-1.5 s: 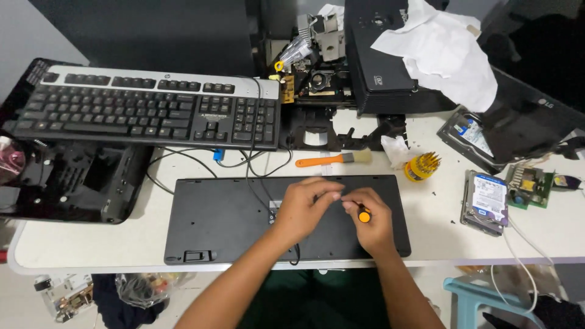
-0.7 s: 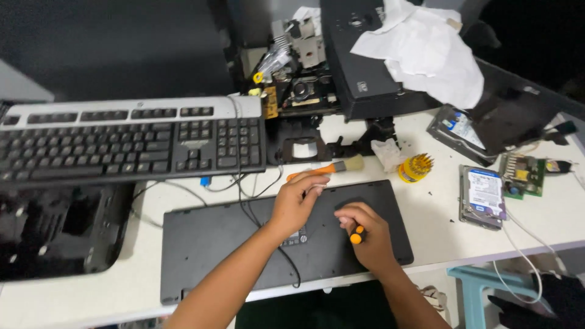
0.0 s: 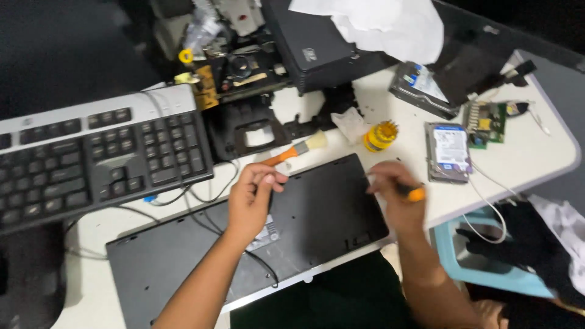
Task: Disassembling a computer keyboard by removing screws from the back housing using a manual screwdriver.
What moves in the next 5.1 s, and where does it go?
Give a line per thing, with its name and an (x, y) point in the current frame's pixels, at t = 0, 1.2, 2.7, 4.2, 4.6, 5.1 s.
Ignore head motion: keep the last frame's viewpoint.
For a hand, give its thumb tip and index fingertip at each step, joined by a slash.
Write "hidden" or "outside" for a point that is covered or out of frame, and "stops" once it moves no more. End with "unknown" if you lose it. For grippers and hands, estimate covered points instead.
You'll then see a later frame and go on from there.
orange and black screwdriver: (409, 193) (415, 142) (328, 204) (306, 208) (307, 210) (308, 212)
left hand: (269, 176)/(274, 171) (277, 180)/(277, 176) (273, 179)/(274, 169) (280, 190)/(280, 185) (281, 195)/(283, 189) (289, 199)/(288, 192)
right hand: (379, 174)/(373, 171) (404, 133)/(398, 131) (341, 237)/(302, 179) (294, 215)/(288, 194) (292, 212)/(290, 197) (294, 209)/(292, 198)

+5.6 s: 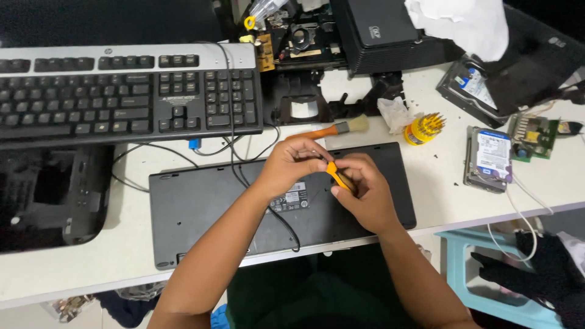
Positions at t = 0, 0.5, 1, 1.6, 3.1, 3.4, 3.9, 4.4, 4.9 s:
orange and black screwdriver: (340, 178) (347, 168) (516, 175) (478, 157) (406, 162) (422, 171) (431, 177) stops
left hand: (332, 167)/(331, 155) (323, 158)/(330, 151) (333, 170)/(338, 140) (329, 162)/(335, 141) (327, 164)/(333, 142) (367, 249)/(373, 215) (390, 243)/(390, 212) (390, 225)/(388, 211) (389, 225)/(388, 211)
right hand: (333, 187)/(337, 164) (346, 176)/(348, 160) (544, 184)/(535, 172) (477, 155)/(487, 149) (420, 158)/(418, 148) (438, 164)/(437, 152) (446, 170)/(448, 158) (440, 170)/(442, 158) (440, 172)/(442, 159)

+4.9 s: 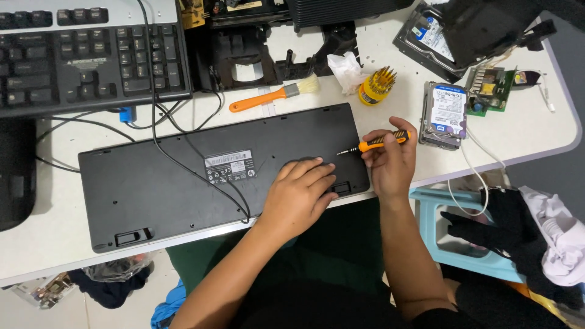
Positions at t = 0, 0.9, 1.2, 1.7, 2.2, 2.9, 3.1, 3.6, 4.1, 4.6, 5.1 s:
orange and black screwdriver: (378, 142) (354, 145) (350, 148) (347, 147) (353, 143) (353, 146) (353, 145) (355, 150) (343, 155) (350, 145) (345, 156)
left hand: (335, 193)/(335, 179) (335, 193)/(334, 178) (334, 193)/(334, 178) (337, 188)/(335, 178) (327, 152)/(339, 136) (345, 153)/(352, 143) (351, 158)/(351, 137) (348, 169)/(354, 135) (352, 165)/(354, 145) (346, 154)/(350, 137) (347, 166)/(352, 149)
right hand: (390, 135)/(393, 122) (339, 151)/(346, 127) (341, 151)/(338, 134) (340, 147)/(333, 132) (359, 140)/(351, 124) (352, 148)/(349, 129) (340, 156)/(357, 134) (339, 160)/(358, 138) (334, 164)/(339, 146) (339, 154)/(346, 133) (334, 165)/(334, 146)

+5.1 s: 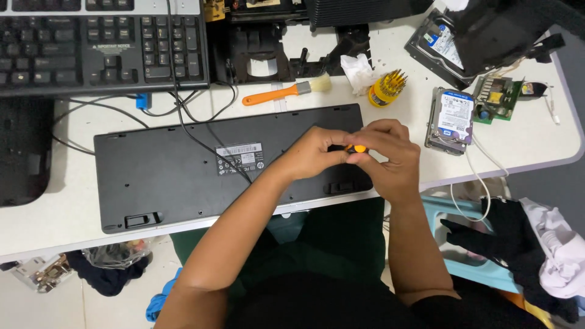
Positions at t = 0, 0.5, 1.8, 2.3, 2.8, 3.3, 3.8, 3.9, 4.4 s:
orange and black screwdriver: (356, 148) (362, 144) (428, 107) (439, 58) (429, 52) (416, 46) (402, 39) (413, 30) (377, 62)
yellow screwdriver bit holder: (386, 90) (386, 90) (386, 90) (424, 55) (425, 47) stops
small crumpled white tissue: (357, 73) (357, 73) (357, 73) (357, 73) (361, 67) (368, 64) (338, 29) (297, 38) (272, 47)
left hand: (358, 159)/(363, 143) (357, 153)/(364, 140) (349, 141)/(356, 108) (350, 138)/(348, 97) (346, 135)/(338, 91) (346, 135)/(339, 94) (349, 134)/(344, 94) (349, 134)/(344, 94) (348, 136)/(349, 99)
right hand: (346, 155)/(348, 137) (355, 151)/(362, 132) (408, 103)/(430, 81) (409, 64)/(434, 45) (372, 81)/(366, 45) (377, 81)/(377, 59) (366, 51)/outside (380, 39)/outside (377, 72)/(373, 51)

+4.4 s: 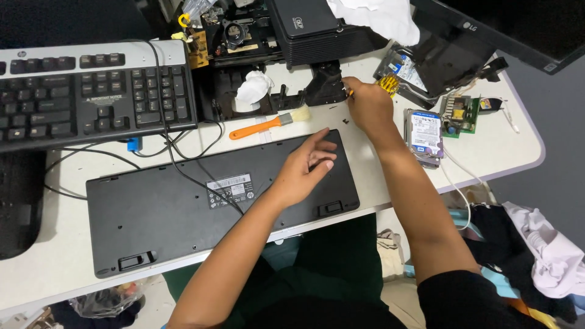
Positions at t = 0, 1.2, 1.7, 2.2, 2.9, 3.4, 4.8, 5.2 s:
orange and black screwdriver: (350, 92) (346, 117) (399, 74) (371, 93) (360, 95) (357, 97) (337, 143) (323, 138)
left hand: (329, 162)/(327, 128) (330, 162)/(328, 128) (331, 163)/(331, 131) (331, 164)/(331, 132) (329, 164)/(330, 131) (330, 164)/(330, 133) (277, 131)/(276, 113) (257, 164)/(259, 146)
right hand: (351, 101)/(345, 84) (356, 120)/(342, 114) (383, 63)/(381, 70) (365, 72)/(371, 82) (355, 81)/(360, 86) (349, 83)/(356, 88) (347, 129)/(340, 127) (307, 141)/(328, 121)

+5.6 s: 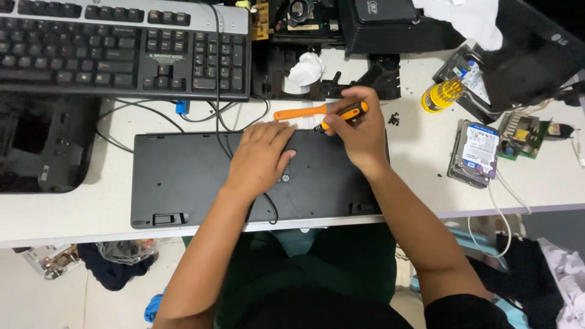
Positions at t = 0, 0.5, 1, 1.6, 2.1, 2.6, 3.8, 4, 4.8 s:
orange and black screwdriver: (343, 116) (341, 122) (336, 125) (339, 120) (340, 122) (324, 123) (316, 119) stops
left hand: (293, 152)/(293, 129) (295, 151)/(300, 134) stops
right hand: (325, 115)/(344, 94) (320, 123)/(340, 101) (315, 127)/(334, 105) (323, 121)/(341, 101) (325, 121)/(344, 102) (310, 126)/(321, 108) (325, 119)/(310, 97) (318, 116)/(311, 96) (312, 123)/(321, 104)

